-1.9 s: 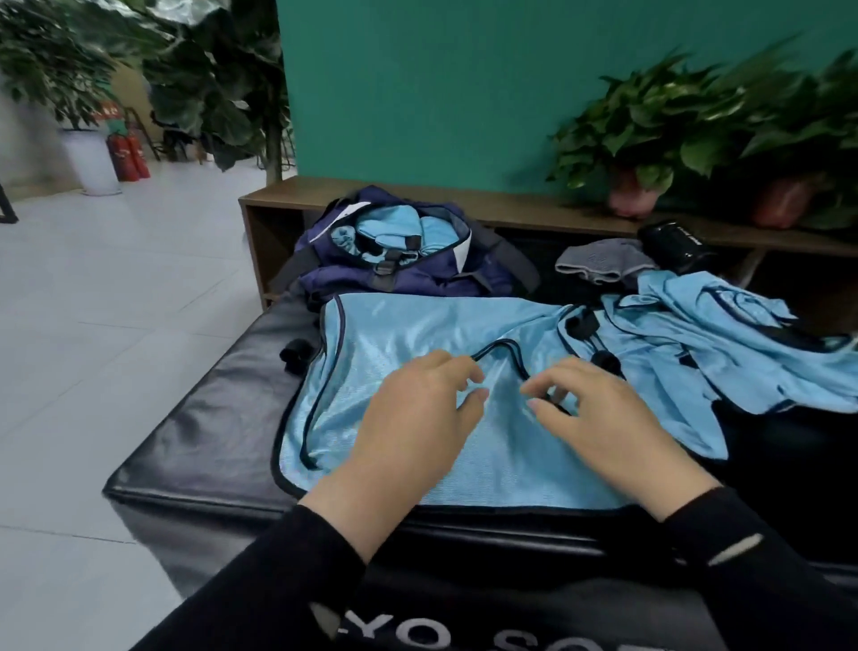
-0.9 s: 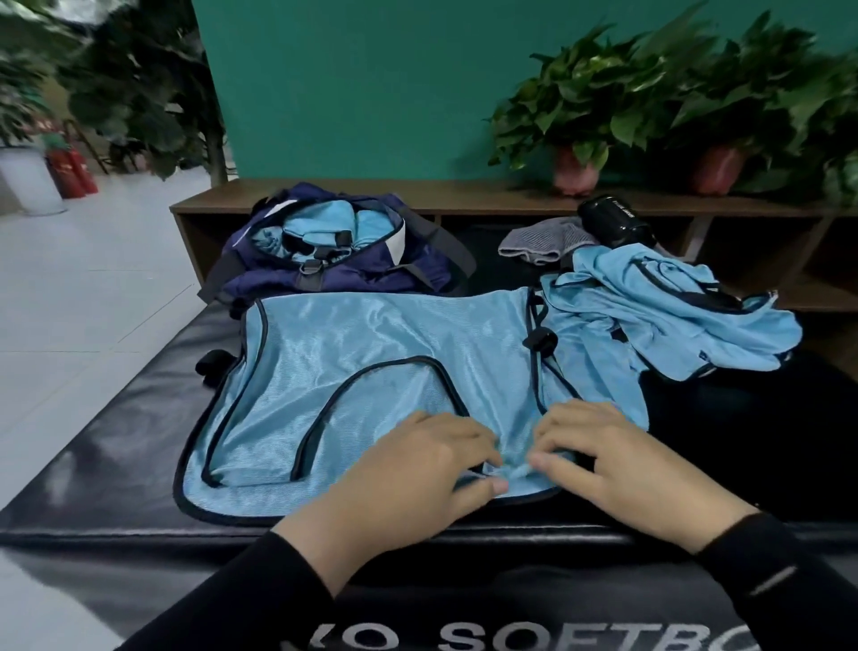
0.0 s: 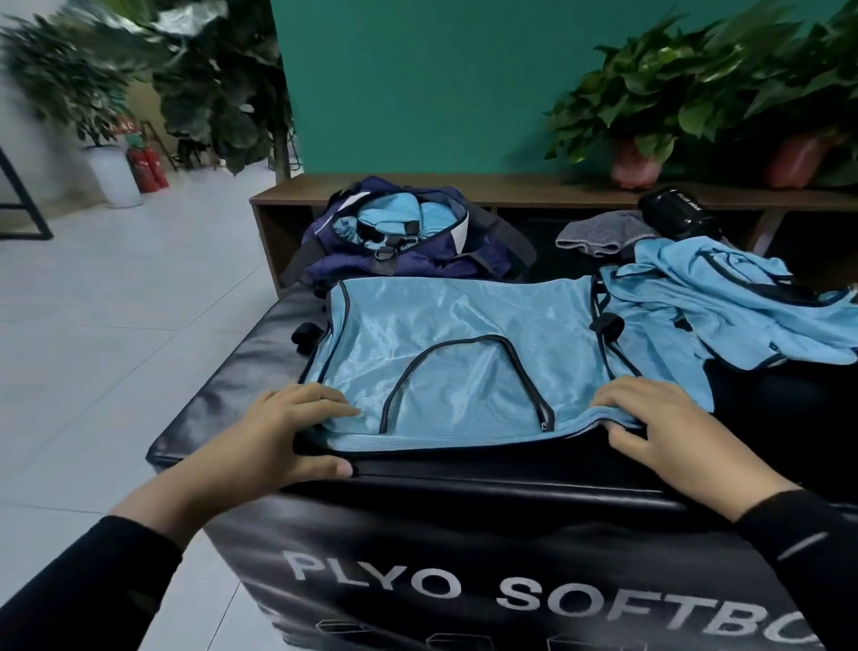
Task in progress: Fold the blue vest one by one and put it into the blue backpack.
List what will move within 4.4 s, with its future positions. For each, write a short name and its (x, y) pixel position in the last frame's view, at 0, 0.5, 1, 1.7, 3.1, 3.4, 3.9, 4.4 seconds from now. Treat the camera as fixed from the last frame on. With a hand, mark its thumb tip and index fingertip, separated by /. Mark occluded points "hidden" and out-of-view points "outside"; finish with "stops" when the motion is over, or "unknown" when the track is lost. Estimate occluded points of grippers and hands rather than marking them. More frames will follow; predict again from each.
light blue vest with black trim: (463, 362) (460, 354) (451, 364) (452, 373) (497, 390) (506, 395) (521, 371) (540, 362)
left hand: (357, 466)/(363, 413) (318, 391)/(333, 352) (314, 320)/(313, 321) (435, 363)/(448, 336) (423, 375)/(434, 393) (409, 411)/(449, 389) (430, 429)/(479, 399) (474, 438)/(504, 410)
right hand: (600, 426)/(588, 423) (606, 383)/(595, 395) (560, 302)/(558, 299) (462, 356)/(473, 326) (542, 314)/(543, 322) (544, 337)/(544, 327) (542, 380)/(539, 355) (606, 416)/(570, 416)

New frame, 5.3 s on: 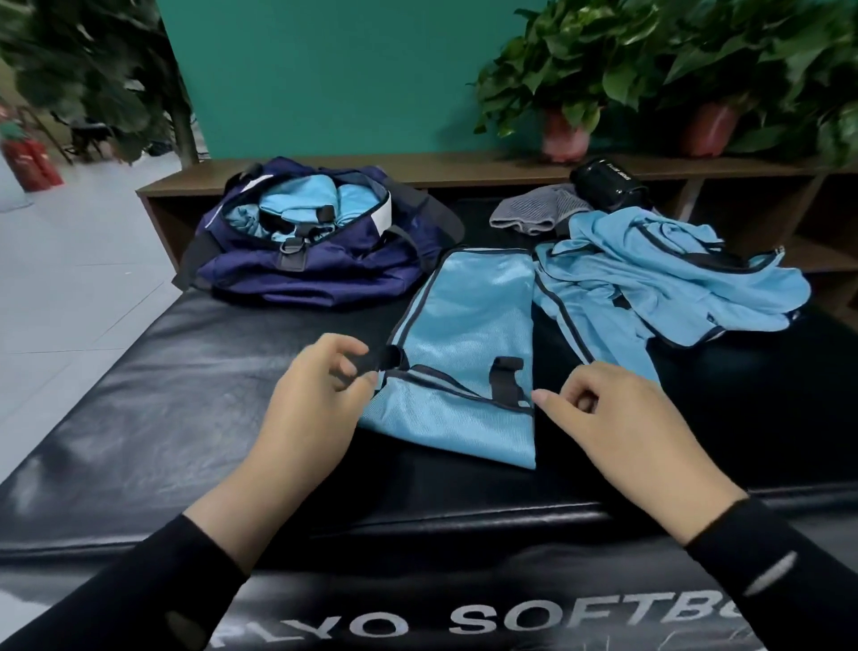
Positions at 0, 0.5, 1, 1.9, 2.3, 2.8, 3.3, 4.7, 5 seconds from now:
light blue vest with black trim: (469, 356) (468, 346) (464, 339) (458, 350) (460, 351) (451, 382) (449, 375) (442, 386) (433, 386)
left hand: (373, 373)/(371, 361) (395, 438)/(410, 374) (399, 408)/(408, 381) (427, 441)/(435, 382) (409, 429)/(419, 365) (389, 416)/(388, 410) (422, 430)/(425, 379) (393, 355)/(421, 350) (386, 343)/(373, 310)
right hand: (534, 392)/(566, 422) (491, 470)/(477, 384) (499, 432)/(478, 400) (494, 435)/(481, 379) (497, 425)/(486, 364) (511, 408)/(511, 405) (492, 414)/(478, 379) (478, 359)/(459, 368) (444, 393)/(442, 352)

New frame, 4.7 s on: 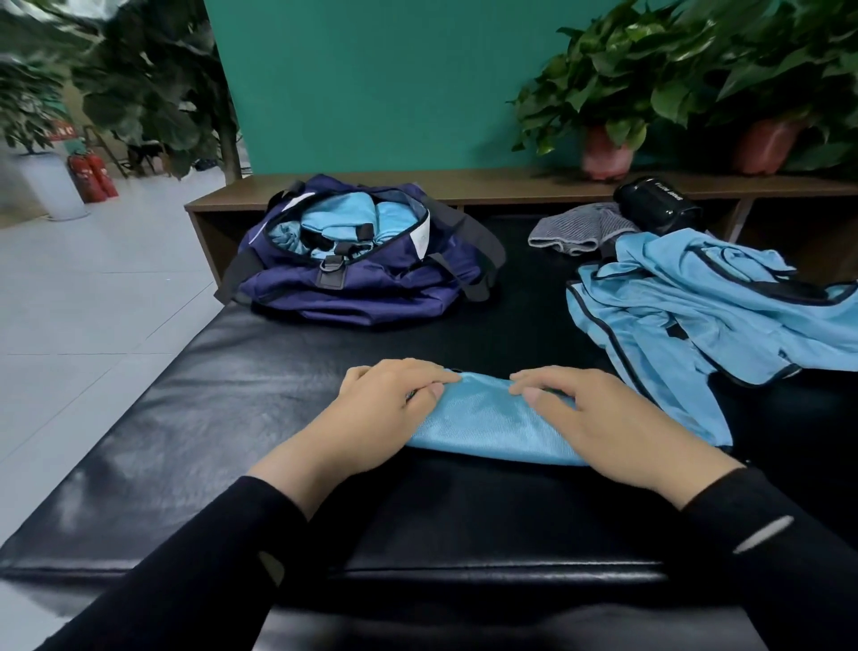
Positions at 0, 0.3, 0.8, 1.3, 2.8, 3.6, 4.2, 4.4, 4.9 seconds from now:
light blue vest with black trim: (489, 420) (485, 418) (418, 381) (334, 372) (309, 200) (321, 228) (291, 215) stops
light blue vest with black trim: (737, 302) (737, 302) (737, 302) (737, 302) (737, 302) (737, 302) (737, 302) (737, 302) (710, 297)
left hand: (434, 381)/(462, 377) (427, 369)/(414, 333) (324, 327)/(354, 352) (292, 314)/(319, 322) (245, 171)/(262, 206) (252, 171)/(274, 206) (501, 262)/(518, 266) (506, 275)/(522, 280) (573, 295)/(575, 278)
right hand: (525, 390)/(503, 398) (488, 425)/(485, 380) (401, 392)/(406, 381) (325, 349)/(326, 356) (301, 194)/(320, 171) (293, 187)/(300, 205) (486, 301)/(469, 305) (513, 297)/(494, 306) (727, 287)/(740, 258)

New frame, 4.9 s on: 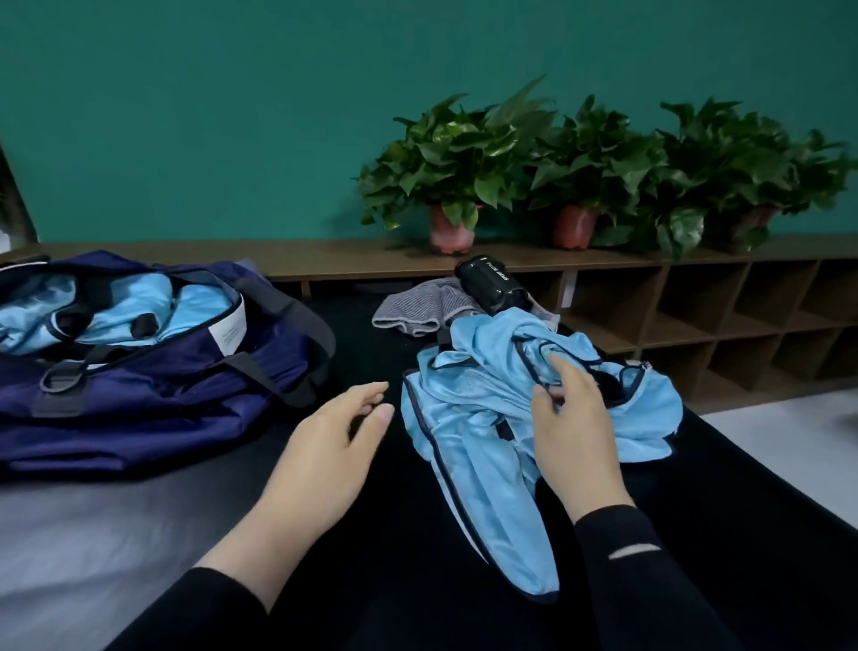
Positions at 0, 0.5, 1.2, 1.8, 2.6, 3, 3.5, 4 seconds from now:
light blue vest with black trim: (530, 389) (514, 397) (492, 394) (381, 462) (205, 578) (71, 629) (17, 638) outside
left hand: (387, 406)/(392, 382) (447, 438)/(451, 435) (455, 415)/(469, 357) (400, 441)/(394, 402) (38, 556)/(56, 588) outside outside outside
right hand: (541, 380)/(549, 348) (512, 395)/(549, 363) (442, 424)/(426, 421) (382, 471)/(444, 362) (290, 557)/(292, 526) (239, 535)/(225, 493) (245, 484)/(236, 483) outside/(46, 372)

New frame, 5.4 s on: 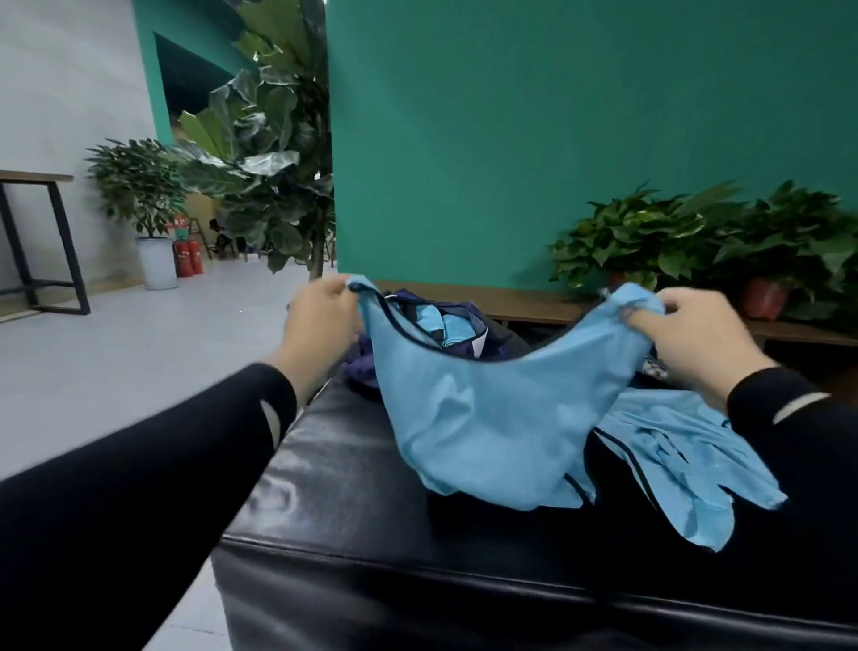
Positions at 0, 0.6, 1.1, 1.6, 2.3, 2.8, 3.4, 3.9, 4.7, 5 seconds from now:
light blue vest with black trim: (493, 416) (483, 409) (496, 453) (542, 319) (517, 370) (496, 396) (520, 386) (516, 380) (507, 389) (511, 405)
left hand: (345, 295)/(374, 297) (324, 219)/(325, 238) (446, 262)/(425, 265) (397, 41)/(408, 82) (455, 256)/(435, 229) (477, 452)/(473, 436) (482, 339)/(479, 333) (510, 424)/(504, 433) (406, 394)/(412, 390) (401, 384)/(409, 378)
right hand: (623, 309)/(645, 333) (665, 252)/(674, 272) (677, 261)/(663, 271) (762, 117)/(721, 110) (555, 281)/(583, 254) (493, 449)/(498, 421) (550, 410)/(547, 405) (545, 456)/(551, 444) (580, 459)/(579, 460) (592, 413)/(591, 423)

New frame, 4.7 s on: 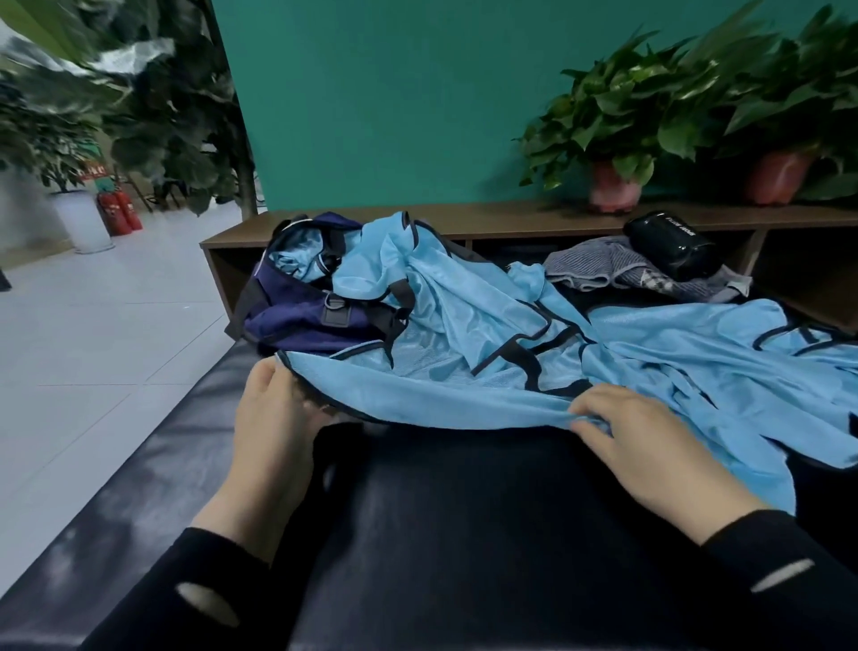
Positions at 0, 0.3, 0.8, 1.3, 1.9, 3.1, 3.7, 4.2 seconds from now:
light blue vest with black trim: (456, 336) (463, 359) (469, 394) (457, 422) (464, 378) (464, 356) (446, 407) (452, 438)
left hand: (305, 361)/(312, 355) (296, 348)/(311, 336) (337, 460)/(336, 461) (363, 471)/(361, 464) (433, 265)/(427, 245) (322, 210)/(331, 201) (284, 480)/(316, 462) (293, 635)/(318, 560)
right hand: (568, 421)/(565, 423) (583, 358)/(582, 373) (520, 525)/(558, 529) (514, 491)/(507, 432) (527, 319)/(538, 313) (588, 190)/(587, 205) (633, 546)/(635, 557) outside/(682, 603)

